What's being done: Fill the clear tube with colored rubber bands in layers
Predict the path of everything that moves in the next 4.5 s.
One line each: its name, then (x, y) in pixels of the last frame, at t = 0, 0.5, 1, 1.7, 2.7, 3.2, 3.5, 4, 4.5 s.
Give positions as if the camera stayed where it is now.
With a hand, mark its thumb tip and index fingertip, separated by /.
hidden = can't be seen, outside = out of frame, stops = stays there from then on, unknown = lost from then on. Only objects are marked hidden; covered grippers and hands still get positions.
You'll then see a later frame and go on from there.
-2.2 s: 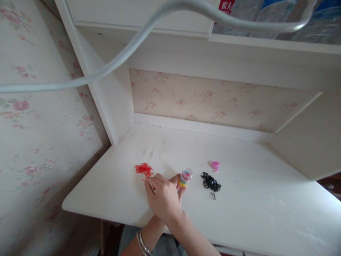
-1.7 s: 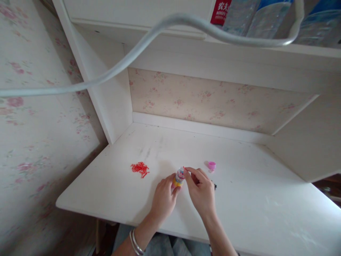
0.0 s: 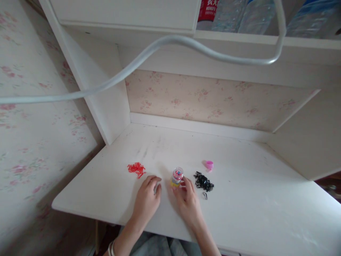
red rubber band: hidden hidden (147, 172) (177, 169) hidden hidden hidden hidden hidden
red rubber band: hidden hidden hidden hidden hidden hidden hidden (157, 177) (182, 170)
left hand: (158, 185)/(162, 179) (140, 177)/(142, 176) (144, 174)/(144, 174) (176, 169)/(176, 164) (159, 192)/(162, 190) (159, 193)/(161, 197) (159, 194)/(161, 196) (158, 195)/(162, 197) (139, 175)/(139, 175)
right hand: (177, 188)/(179, 177) (178, 187)/(180, 177) (178, 188)/(181, 177) (180, 189)/(182, 177) (176, 204)/(174, 201) (138, 181)/(137, 180) unknown

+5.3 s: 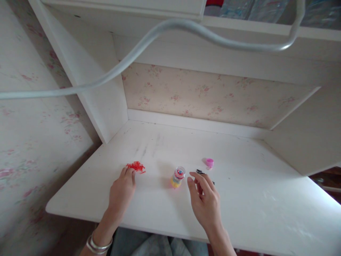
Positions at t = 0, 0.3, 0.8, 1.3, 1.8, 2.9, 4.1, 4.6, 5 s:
red rubber band: hidden (148, 169) (178, 169) hidden hidden hidden hidden hidden hidden
red rubber band: hidden hidden hidden hidden hidden (143, 173) (183, 170) hidden hidden
left hand: (133, 173)/(134, 173) (145, 171)/(145, 170) (175, 169)/(177, 170) (173, 167)/(175, 167) (151, 185)/(153, 187) (149, 195)/(149, 200) (153, 190)/(149, 200) (153, 190)/(149, 200) (143, 180)/(140, 180)
right hand: (191, 180)/(189, 175) (180, 184)/(186, 170) (178, 188)/(184, 172) (179, 190)/(185, 174) (193, 193)/(197, 183) (147, 173)/(145, 175) (189, 172)/(185, 172) (193, 177)/(188, 176) (175, 186)/(185, 170)

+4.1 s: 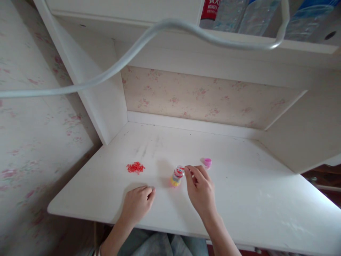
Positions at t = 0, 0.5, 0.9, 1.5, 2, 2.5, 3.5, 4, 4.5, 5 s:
red rubber band: hidden hidden hidden hidden (144, 171) (180, 171) (182, 172) hidden hidden hidden
left hand: (153, 189)/(150, 199) (153, 189)/(149, 199) (144, 180)/(141, 180) (138, 173)/(137, 173) (141, 175)/(142, 175) (177, 170)/(178, 172) (177, 174)/(185, 170) (142, 175)/(144, 172) (141, 172)/(143, 171) (148, 167)/(152, 164)
right hand: (188, 170)/(184, 171) (191, 175)/(187, 174) (175, 185)/(184, 169) (173, 183)/(176, 177) (174, 184)/(176, 178) (176, 185)/(176, 176) (176, 184)/(176, 174) stops

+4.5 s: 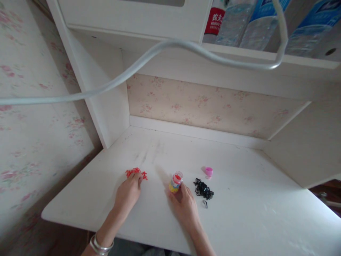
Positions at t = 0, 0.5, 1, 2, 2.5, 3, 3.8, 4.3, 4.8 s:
red rubber band: hidden (149, 172) (182, 175) hidden hidden hidden hidden hidden hidden
red rubber band: hidden hidden hidden hidden hidden (145, 177) (174, 173) (180, 172) hidden
left hand: (140, 179)/(142, 178) (148, 175)/(151, 171) (181, 173)/(181, 172) (157, 202)/(161, 198) (155, 211)/(162, 209) (152, 214)/(152, 223) (155, 211)/(159, 217) (155, 206)/(160, 210) (154, 201)/(160, 202)
right hand: (172, 192)/(175, 182) (173, 192)/(176, 181) (174, 193)/(177, 180) (174, 190)/(178, 180) (154, 198)/(150, 192) (151, 181)/(148, 181) (180, 177)/(175, 178) (185, 175)/(181, 175) (192, 180)/(188, 182)

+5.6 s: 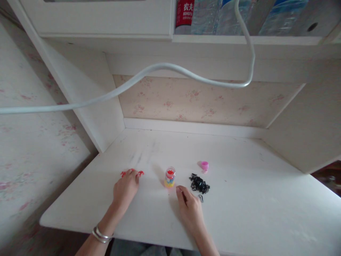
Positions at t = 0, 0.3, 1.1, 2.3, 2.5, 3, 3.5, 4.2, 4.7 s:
red rubber band: hidden hidden (142, 174) (153, 169) (167, 168) hidden hidden hidden hidden
red rubber band: hidden hidden hidden hidden hidden hidden (145, 174) (143, 176) (143, 187)
left hand: (137, 175)/(137, 176) (139, 175)/(139, 176) (142, 176)/(141, 177) (148, 170)/(149, 171) (161, 168)/(163, 169) (164, 169)/(166, 169) (148, 195)/(147, 201) (140, 199)/(133, 211) (137, 191)/(134, 204)
right hand: (180, 189)/(175, 190) (180, 190)/(175, 191) (180, 190)/(175, 191) (179, 191)/(174, 191) (179, 191)/(175, 191) (180, 191)/(175, 191) (177, 195)/(173, 195) (147, 180)/(146, 179) (146, 190)/(144, 192)

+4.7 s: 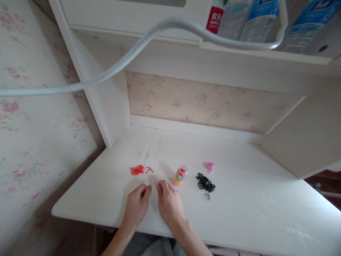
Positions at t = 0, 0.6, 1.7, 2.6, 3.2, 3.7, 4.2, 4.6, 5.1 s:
red rubber band: (157, 183) (185, 166) hidden hidden hidden hidden hidden hidden hidden
red rubber band: hidden hidden (153, 164) (182, 169) hidden hidden hidden hidden hidden
red rubber band: hidden hidden hidden (149, 169) (149, 169) (149, 169) (148, 172) (155, 183) (159, 188)
red rubber band: hidden hidden hidden (147, 172) (147, 172) (147, 172) (151, 179) (154, 186) (160, 215)
left hand: (151, 187)/(148, 199) (146, 169)/(150, 169) (149, 167)/(151, 167) (178, 167)/(181, 166) (154, 193)/(161, 191) unknown
right hand: (159, 186)/(157, 188) (188, 168)/(185, 171) (187, 186)/(187, 184) (184, 189)/(185, 180) (187, 187)/(187, 184) (155, 180)/(150, 175) (153, 172)/(151, 174) (159, 181)/(155, 185) (163, 188)/(161, 192)

